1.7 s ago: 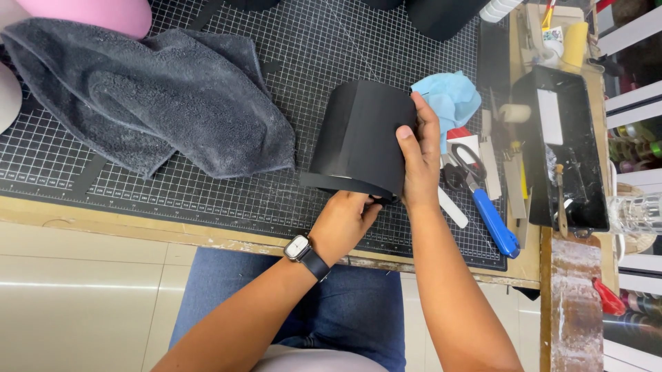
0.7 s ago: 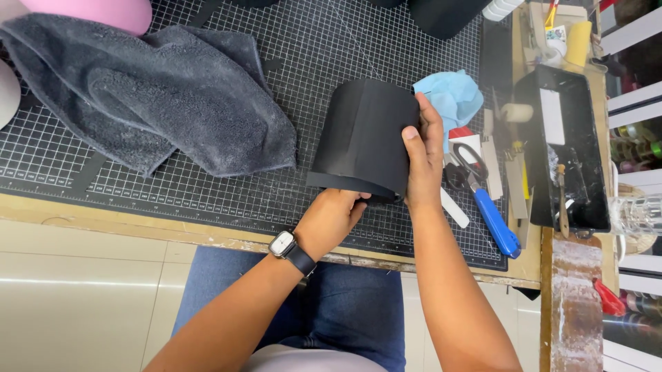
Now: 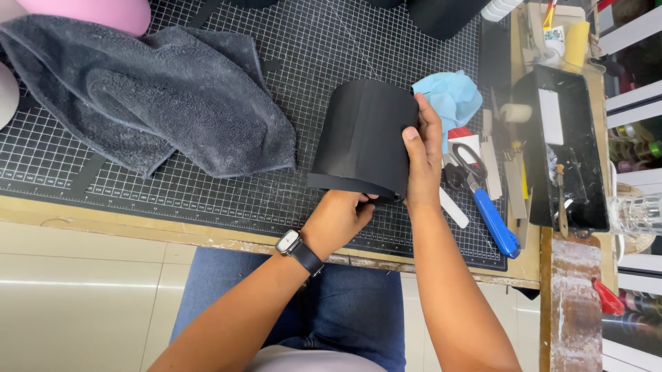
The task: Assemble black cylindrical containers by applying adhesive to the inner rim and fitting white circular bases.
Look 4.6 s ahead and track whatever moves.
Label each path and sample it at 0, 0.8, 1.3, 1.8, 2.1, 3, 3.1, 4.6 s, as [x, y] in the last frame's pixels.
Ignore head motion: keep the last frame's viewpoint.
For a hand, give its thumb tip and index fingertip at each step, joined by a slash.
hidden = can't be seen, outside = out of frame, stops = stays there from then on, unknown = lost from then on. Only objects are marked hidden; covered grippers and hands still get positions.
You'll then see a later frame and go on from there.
left hand: [370, 205]/[373, 191] [382, 208]/[383, 185] [388, 206]/[391, 187] [399, 204]/[400, 195] [398, 207]/[397, 194] [376, 206]/[372, 196] [374, 204]/[372, 196] [385, 206]/[381, 194]
right hand: [410, 128]/[419, 96] [412, 128]/[420, 97] [413, 129]/[422, 98] [417, 132]/[424, 102] [422, 136]/[428, 103] [413, 136]/[413, 98] [409, 138]/[410, 101] [415, 137]/[416, 105]

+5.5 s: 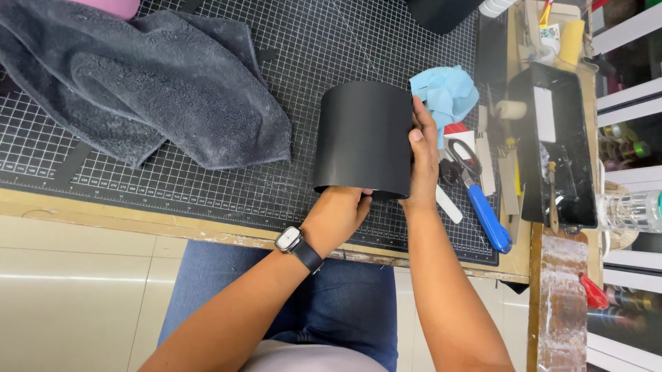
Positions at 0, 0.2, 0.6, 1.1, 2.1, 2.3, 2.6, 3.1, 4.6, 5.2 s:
left hand: [368, 197]/[368, 190] [372, 200]/[372, 191] [381, 192]/[375, 192] [387, 190]/[378, 195] [394, 192]/[388, 191] [394, 193]/[389, 192] [396, 193]/[394, 187] [394, 193]/[390, 182] [379, 194]/[373, 191] [379, 195]/[376, 189]
right hand: [418, 131]/[416, 100] [418, 132]/[417, 102] [417, 131]/[417, 99] [417, 131]/[416, 100] [419, 131]/[417, 101] [421, 133]/[417, 104] [420, 132]/[417, 104] [423, 137]/[421, 107] [403, 121]/[399, 94] [410, 125]/[403, 98]

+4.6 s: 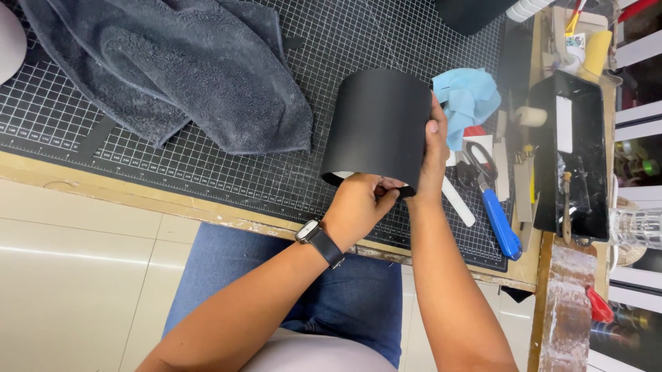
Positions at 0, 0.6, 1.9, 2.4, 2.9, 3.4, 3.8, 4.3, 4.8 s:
black cylindrical container with white interior: [378, 129] [381, 132] [248, 41] [291, 88] [286, 121] [285, 120] [282, 100] [385, 156] [415, 157]
dark gray towel: [176, 64] [176, 64] [106, 51] [201, 105] [188, 81] [203, 128] [340, 153] [253, 113] [253, 113]
left hand: [397, 190]/[391, 187] [396, 192]/[394, 186] [220, 92]/outside [305, 149]/[188, 45] [274, 158]/[210, 50] [273, 146]/[233, 34] [238, 81]/[220, 40] [341, 145]/[340, 105] [331, 116]/[357, 92]
right hand: [431, 118]/[428, 91] [436, 122]/[430, 95] [276, 138]/[286, 121] [343, 142]/[353, 149] [345, 130]/[363, 132] [345, 108]/[362, 114] [408, 138]/[395, 140] [461, 201]/[433, 140] [452, 198]/[471, 130]

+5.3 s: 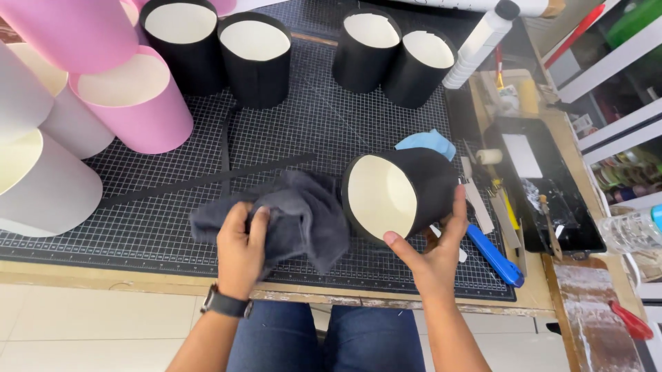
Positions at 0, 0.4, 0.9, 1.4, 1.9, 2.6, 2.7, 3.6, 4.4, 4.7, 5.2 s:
black cylindrical container with white interior: [399, 194] [381, 194] [373, 208] [366, 227] [361, 222] [364, 209] [365, 209] [365, 212] [371, 212] [366, 226] [332, 267]
dark gray towel: [281, 220] [319, 233] [311, 244] [320, 210] [294, 203] [308, 245] [306, 244] [311, 274] [333, 282] [294, 227] [336, 212]
left hand: [263, 209]/[263, 216] [334, 230]/[322, 212] [325, 228]/[320, 225] [294, 214]/[311, 200] [296, 213]/[299, 204] [335, 236]/[333, 227] [319, 224]/[310, 233] [332, 233]/[330, 229] [353, 250]/[350, 239] [302, 223]/[292, 229] [363, 215]/[351, 225]
right hand: [384, 238]/[460, 188] [353, 244]/[430, 196] [345, 266]/[414, 207] [349, 285]/[391, 211] [343, 276]/[398, 214] [340, 273]/[405, 214] [340, 275]/[406, 218] [341, 279]/[408, 222] [349, 278]/[413, 220] [353, 290]/[403, 217] [355, 282]/[365, 247]

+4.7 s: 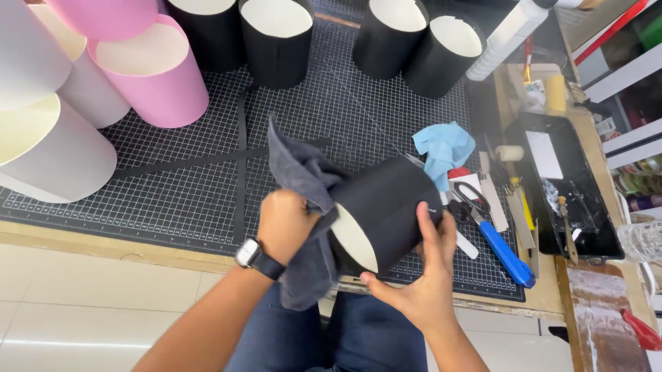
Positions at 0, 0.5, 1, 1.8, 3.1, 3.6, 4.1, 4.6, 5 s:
black cylindrical container with white interior: [383, 215] [344, 254] [381, 197] [379, 200] [409, 180] [408, 194] [351, 185] [343, 185] [344, 188]
dark gray towel: [308, 212] [359, 197] [318, 189] [320, 154] [354, 262] [318, 236] [236, 163] stops
white bone folder: [465, 245] [465, 245] [465, 245] [465, 245] [465, 245] [450, 230] [441, 222] [435, 216] [445, 214]
left hand: [315, 208]/[305, 213] [382, 204]/[369, 213] [336, 199]/[329, 198] [319, 167]/[315, 165] [362, 215]/[367, 232] [340, 203]/[331, 193] [337, 191]/[339, 114] [366, 198]/[364, 150] [357, 196]/[336, 155]
right hand: [365, 278]/[423, 208] [367, 271]/[378, 236] [362, 252]/[429, 193] [377, 249]/[427, 163] [385, 243]/[475, 189] [424, 229]/[475, 186] [357, 238]/[354, 139] [418, 219]/[428, 206] [452, 223]/[448, 221]

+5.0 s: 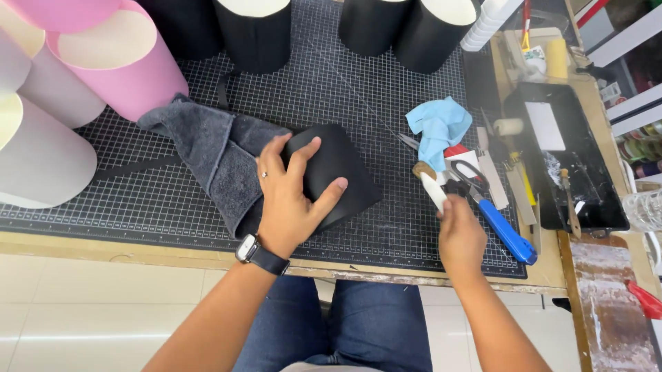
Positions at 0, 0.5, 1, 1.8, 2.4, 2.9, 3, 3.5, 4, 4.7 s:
black cylindrical container with white interior: [329, 176] [334, 179] [332, 183] [341, 181] [350, 184] [352, 183] [353, 184] [354, 183] [365, 176] [374, 170]
white bone folder: [439, 196] [357, 240] [368, 234] [365, 233] [380, 222] [355, 244] [384, 224] [358, 240] [377, 228] [407, 206]
left hand: [343, 183]/[319, 141] [350, 177]/[356, 147] [346, 182]/[350, 152] [367, 169]/[367, 148] [359, 179]/[372, 162] [360, 179]/[376, 164] [360, 181]/[375, 165] [361, 179]/[377, 165] [387, 165]/[395, 154] [405, 149]/[408, 141]
right hand: [447, 205]/[444, 203] [364, 255]/[355, 226] [373, 240]/[363, 217] [365, 245]/[364, 244] [379, 236]/[373, 214] [354, 255]/[349, 243] [381, 234]/[378, 224] [359, 254]/[354, 239] [378, 243]/[380, 246] [407, 220]/[400, 203]

